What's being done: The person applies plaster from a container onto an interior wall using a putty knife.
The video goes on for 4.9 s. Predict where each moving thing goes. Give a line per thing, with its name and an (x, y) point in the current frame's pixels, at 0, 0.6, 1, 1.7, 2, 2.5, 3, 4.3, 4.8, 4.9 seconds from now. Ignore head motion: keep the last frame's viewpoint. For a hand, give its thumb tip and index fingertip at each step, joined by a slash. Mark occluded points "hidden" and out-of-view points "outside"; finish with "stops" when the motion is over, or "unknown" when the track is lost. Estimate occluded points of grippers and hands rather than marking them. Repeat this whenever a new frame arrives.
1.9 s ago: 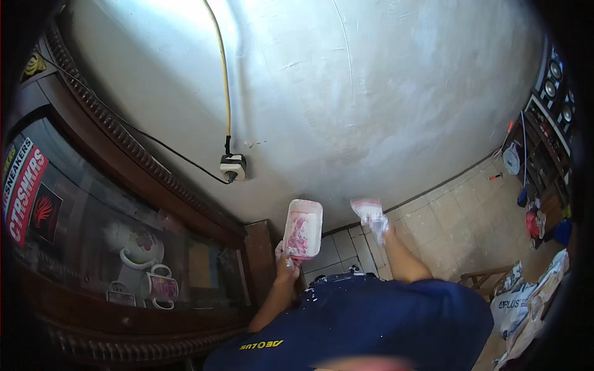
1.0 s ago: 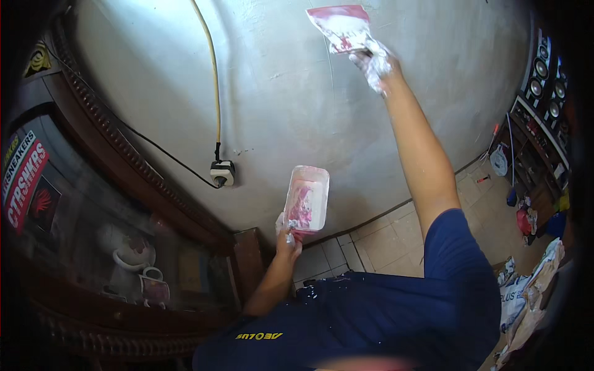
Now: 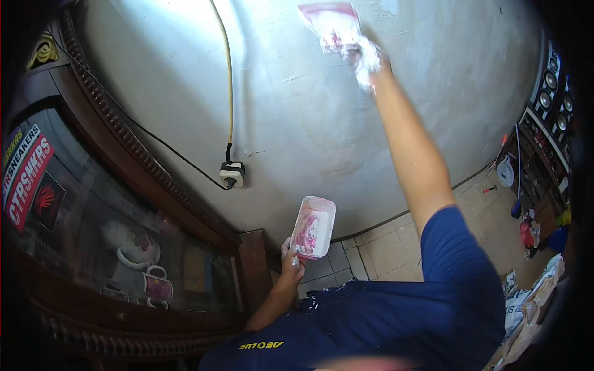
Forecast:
pink rectangular plaster container: (313, 227) (303, 235) (313, 199) (299, 198) (299, 200) (334, 192) (409, 177) (344, 229) (338, 236) (334, 239)
wide red putty knife: (332, 27) (350, 223) (353, 202) (343, 198) (382, 135) (363, 200) (440, 193) (376, 209) (356, 241) (351, 246)
left hand: (298, 243)/(297, 237) (287, 252)/(286, 246) (299, 223)/(290, 212) (282, 225)/(282, 213) (285, 225)/(285, 213) (312, 209)/(318, 202) (388, 189)/(389, 180) (324, 237)/(312, 228) (322, 237)/(307, 229) (319, 239)/(305, 233)
right hand: (355, 41)/(347, 40) (358, 222)/(354, 220) (367, 206)/(366, 207) (362, 197)/(359, 198) (401, 149)/(399, 147) (386, 200)/(383, 197) (449, 210)/(451, 207) (385, 212)/(383, 207) (358, 236)/(361, 230) (354, 238)/(354, 231)

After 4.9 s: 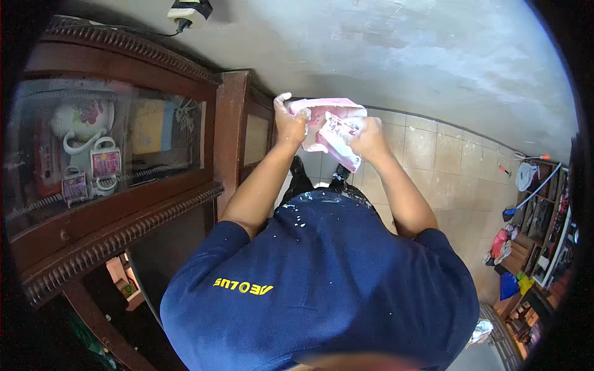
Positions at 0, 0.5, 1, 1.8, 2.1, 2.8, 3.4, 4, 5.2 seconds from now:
pink rectangular plaster container: (323, 119) (295, 109) (286, 101) (287, 97) (277, 94) (269, 101) (276, 109) (267, 112) (256, 113)
wide red putty knife: (339, 140) (324, 129) (319, 112) (320, 84) (338, 31) hidden hidden hidden outside
left hand: (304, 112)/(290, 97) (269, 109)/(262, 103) (262, 101)/(259, 93) (260, 97)/(259, 100) (248, 95)/(252, 92) (237, 104)/(248, 97) (242, 111)/(253, 104) (237, 118)/(252, 107) (225, 127)/(241, 113)
right hand: (346, 133)/(352, 123) (344, 132)/(336, 123) (325, 132)/(321, 134) (339, 101)/(331, 92) (339, 57)/(377, 48) outside unknown

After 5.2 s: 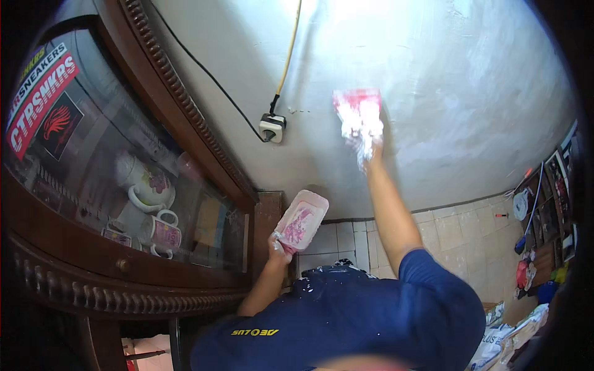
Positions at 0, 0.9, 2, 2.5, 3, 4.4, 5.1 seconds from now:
pink rectangular plaster container: (302, 220) (305, 199) (328, 193) (339, 197) (350, 197) (327, 210) (320, 208)
wide red putty knife: (358, 110) (349, 156) (329, 200) (338, 202) (350, 207) (366, 199) (349, 208)
left hand: (277, 231)/(287, 221) (282, 213)/(284, 205) (293, 188)/(291, 181) (308, 189)/(305, 180) (321, 188)/(317, 179) (300, 208)/(301, 204) (293, 211)/(298, 204)
right hand: (360, 121)/(360, 117) (364, 166)/(362, 159) (342, 198)/(339, 194) (353, 202)/(348, 196) (365, 205)/(359, 200) (380, 207)/(380, 203) (375, 208)/(358, 205)

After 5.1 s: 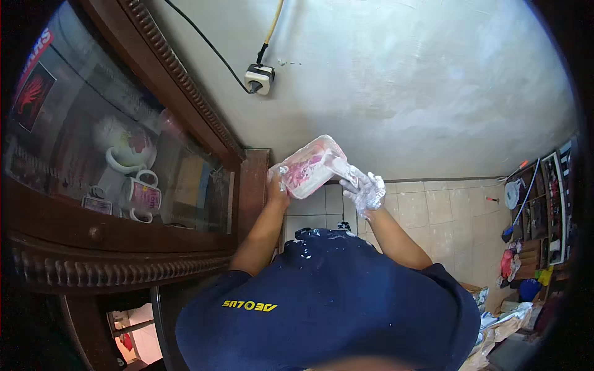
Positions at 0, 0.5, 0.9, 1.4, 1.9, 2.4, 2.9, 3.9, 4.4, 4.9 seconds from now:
pink rectangular plaster container: (311, 167) (297, 169) (296, 181) (289, 187) (288, 189) (290, 187) (295, 181) (366, 146) (379, 144) (373, 160)
wide red putty knife: (342, 169) (335, 138) (347, 27) (350, 15) (339, 98) (338, 109) (359, 38) (373, 145) (396, 145) (389, 168)
left hand: (281, 168)/(287, 162) (274, 174)/(282, 164) (268, 185)/(277, 177) (263, 193)/(271, 183) (261, 195)/(272, 185) (264, 195)/(273, 184) (273, 190)/(280, 177) (336, 135)/(331, 128) (349, 130)/(343, 122) (345, 145)/(340, 139)
right hand: (370, 172)/(351, 166) (349, 155)/(350, 138) (347, 48)/(350, 40) (355, 33)/(355, 24) (347, 102)/(344, 96) (341, 117)/(340, 114) (366, 55)/(365, 50) (398, 153)/(389, 145) (411, 150)/(408, 145) (406, 171)/(402, 166)

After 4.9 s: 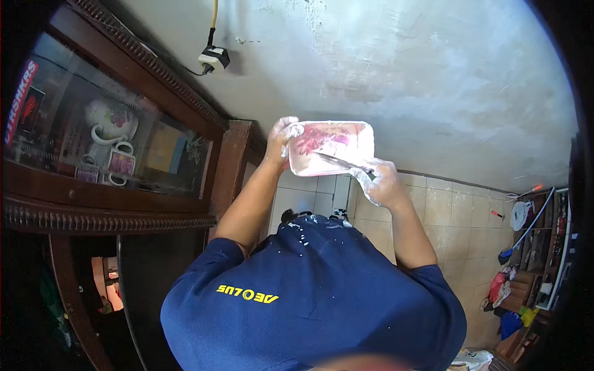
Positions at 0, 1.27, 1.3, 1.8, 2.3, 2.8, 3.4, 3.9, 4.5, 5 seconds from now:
pink rectangular plaster container: (330, 147) (304, 159) (303, 159) (280, 163) (261, 174) (265, 170) (262, 171) (268, 163) (261, 166) (261, 170)
wide red putty knife: (340, 160) (339, 154) (338, 153) (321, 51) (316, 70) (312, 102) (315, 99) (331, 28) outside (309, 62)
left hand: (297, 128)/(298, 120) (284, 158)/(290, 152) (282, 157)/(289, 151) (254, 164)/(264, 156) (235, 175)/(248, 166) (238, 175)/(251, 163) (239, 173)/(253, 162) (238, 172)/(250, 160) (235, 171)/(247, 159) (236, 174)/(246, 164)
right hand: (359, 169)/(357, 161) (355, 171)/(359, 159) (354, 168)/(362, 156) (324, 71)/(325, 62) (325, 80)/(322, 75) (318, 100)/(316, 95) (324, 103)/(323, 99) (326, 49)/(322, 49) outside (318, 72)/(316, 72)

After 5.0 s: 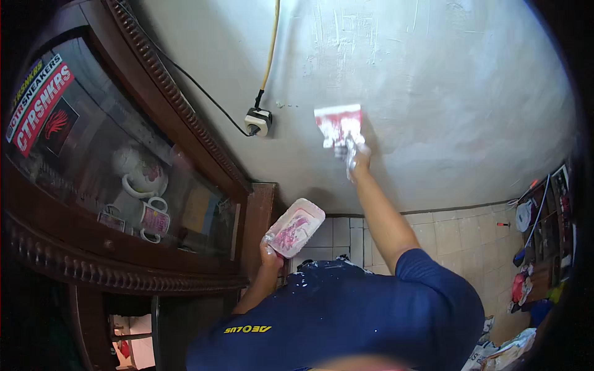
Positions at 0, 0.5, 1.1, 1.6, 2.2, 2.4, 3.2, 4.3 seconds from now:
pink rectangular plaster container: (295, 227) (296, 227) (298, 226) (298, 226) (304, 223) (315, 210) (309, 211) (296, 223)
wide red putty knife: (340, 124) (341, 152) (357, 118) (350, 21) (355, 170) (363, 160) (342, 210) (340, 122)
right hand: (350, 132)/(346, 132) (350, 155)/(347, 156) (365, 130)/(359, 130) (354, 61)/(350, 60) (372, 175)/(366, 172) (383, 173)/(371, 168) (359, 212)/(364, 190) (350, 131)/(351, 119)

